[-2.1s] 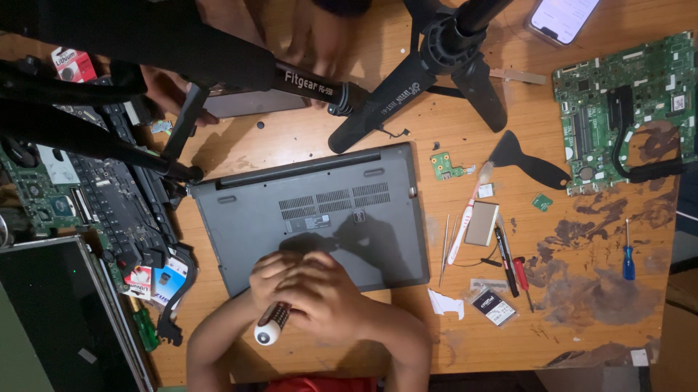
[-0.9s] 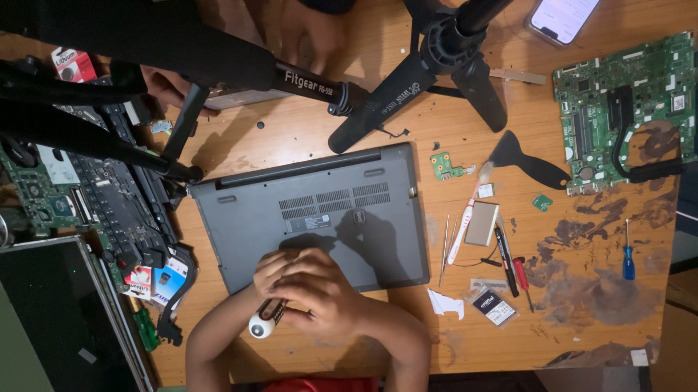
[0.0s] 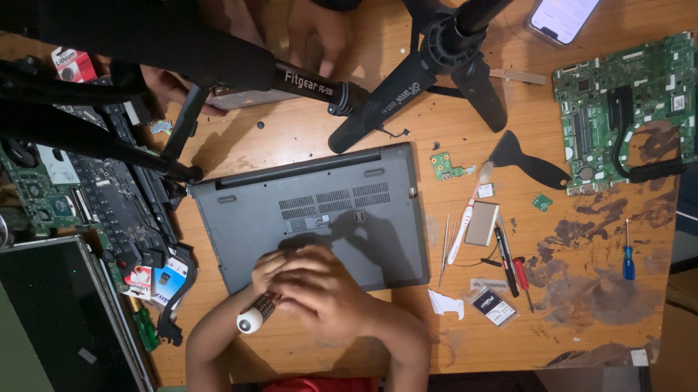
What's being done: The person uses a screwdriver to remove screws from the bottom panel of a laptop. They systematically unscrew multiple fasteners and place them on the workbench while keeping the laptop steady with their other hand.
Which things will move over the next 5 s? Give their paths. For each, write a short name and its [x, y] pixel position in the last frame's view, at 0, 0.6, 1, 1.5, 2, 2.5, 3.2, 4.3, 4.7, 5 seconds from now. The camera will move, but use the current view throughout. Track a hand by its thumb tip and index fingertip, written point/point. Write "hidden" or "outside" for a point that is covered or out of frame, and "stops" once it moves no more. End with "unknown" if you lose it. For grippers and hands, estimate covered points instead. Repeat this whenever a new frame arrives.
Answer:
screwdriver with white, red and black handle: [270, 299] [273, 300] [285, 305] [286, 308] [287, 307] [288, 312] [279, 350] [264, 357] [282, 368] [278, 365]
left hand: [304, 275]/[310, 264] [306, 270]/[312, 259] [315, 276]/[320, 264] [309, 272]/[319, 261] [319, 275]/[319, 268] [307, 281]/[314, 264] [275, 242]/[281, 235] stops
right hand: [272, 306]/[271, 294] [279, 311]/[275, 292] [281, 314]/[272, 290] [277, 309]/[277, 298] [264, 318]/[285, 292] [279, 317]/[273, 292] [274, 365]/[274, 342] [255, 391]/[258, 368] outside/[265, 378] [266, 391]/[273, 373]

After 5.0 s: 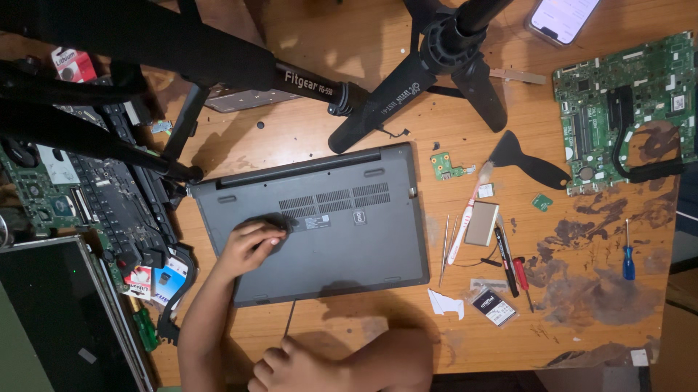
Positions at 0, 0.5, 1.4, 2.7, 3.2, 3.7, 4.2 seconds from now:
screwdriver with white, red and black handle: [279, 365] [279, 363] [275, 354] [303, 267] [257, 262] [215, 252] [217, 242]
left hand: [278, 240]/[282, 234] [279, 240]/[283, 235] [277, 242]/[281, 236] [291, 256]/[295, 224] [221, 209]/[222, 196] [249, 198]/[254, 191] [258, 207]/[255, 200]
right hand: [267, 391]/[274, 373] [272, 388]/[284, 368] [263, 366]/[274, 349] [279, 281]/[290, 260] [231, 253]/[254, 243] [205, 238]/[227, 232] [219, 250]/[221, 228]

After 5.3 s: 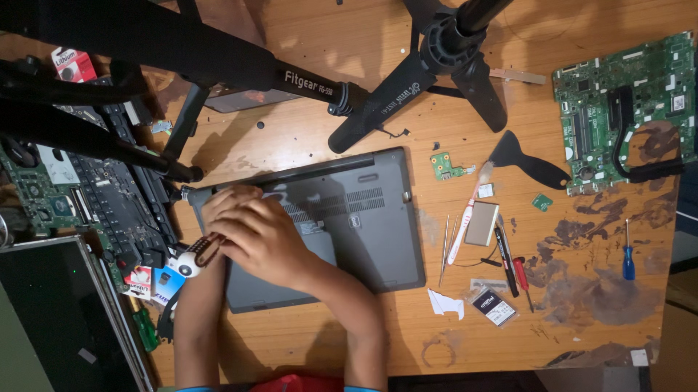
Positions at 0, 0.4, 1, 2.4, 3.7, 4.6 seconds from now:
screwdriver with white, red and black handle: [215, 241] [216, 241] [215, 229] [211, 234] [206, 229] [205, 230]
right hand: [214, 246]/[213, 227] [214, 250]/[216, 227] [241, 236]/[227, 215] [224, 229]/[217, 215] [226, 225]/[226, 216] [322, 242]/[319, 235]

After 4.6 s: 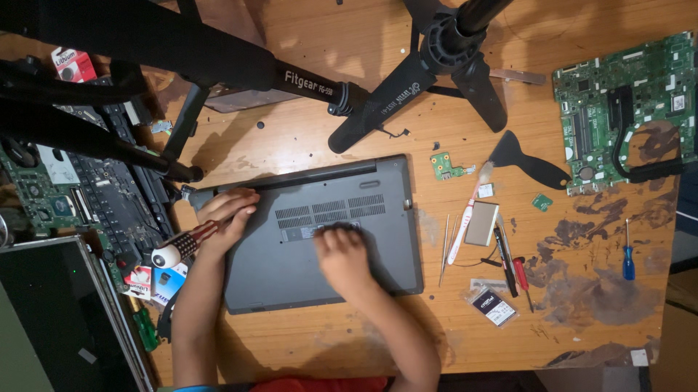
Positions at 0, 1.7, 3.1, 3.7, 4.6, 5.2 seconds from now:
left hand: [254, 204]/[253, 197] [245, 223]/[254, 215] [247, 222]/[256, 213] [236, 222]/[246, 206] [235, 223]/[243, 205] [207, 221]/[206, 213]
right hand: [322, 243]/[319, 235] [252, 263]/[212, 234] [213, 303]/[217, 246] [219, 237]/[219, 220] [215, 231]/[215, 217] [215, 243]/[217, 226]

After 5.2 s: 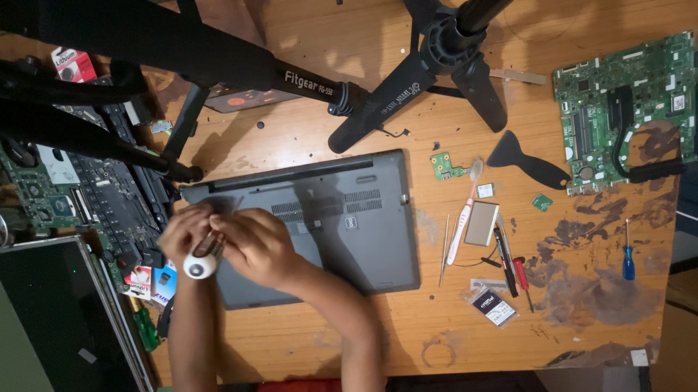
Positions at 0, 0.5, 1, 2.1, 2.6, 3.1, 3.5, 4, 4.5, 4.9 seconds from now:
screwdriver with white, red and black handle: [213, 240] [167, 257] [159, 303] [156, 304] [154, 301] [177, 359] [193, 363] [211, 369] [206, 366] [203, 361]
left hand: [208, 220]/[207, 211] [187, 210]/[182, 194] [186, 210]/[185, 198] [182, 208]/[182, 201] [163, 272]/[182, 247] [204, 239]/[208, 242] [206, 240]/[209, 244] [208, 289]/[216, 284] [193, 354]/[214, 336] [218, 352]/[217, 345]
right hand: [216, 241]/[218, 224] [170, 250]/[175, 244] [157, 305]/[162, 292] [158, 305]/[159, 293] [147, 298]/[150, 290] [181, 363]/[184, 348] [196, 374]/[194, 359] outside/[205, 380] [200, 382]/[204, 374] [187, 374]/[196, 359]

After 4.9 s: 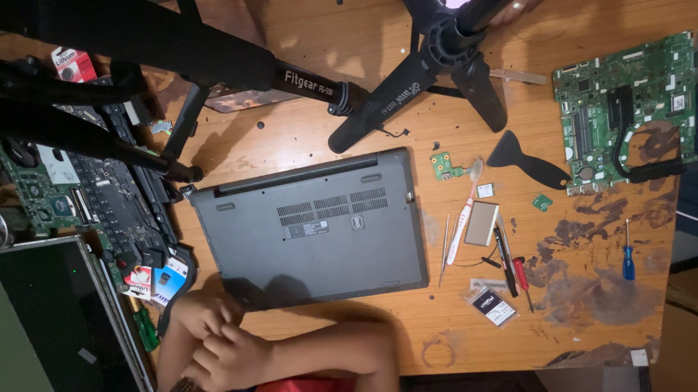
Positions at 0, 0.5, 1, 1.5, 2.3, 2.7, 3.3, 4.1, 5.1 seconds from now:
screwdriver with white, red and black handle: [204, 363] [194, 366] [264, 314] [356, 262] [304, 226] [298, 221] [303, 227] [303, 218] [304, 225]
left hand: [218, 354]/[217, 347] [224, 343]/[220, 338] [291, 280]/[288, 280] [353, 218]/[359, 212] [321, 201]/[324, 190] [323, 201]/[321, 188] [320, 199]/[322, 195] [326, 211]/[324, 189] [328, 203]/[325, 189]
right hand: [188, 377]/[197, 361] [193, 384]/[197, 367] [277, 320]/[279, 303] [344, 262]/[357, 251] [309, 227]/[312, 210] [301, 218]/[306, 201] [300, 231]/[298, 212] [306, 220]/[313, 203] [306, 230]/[304, 211]

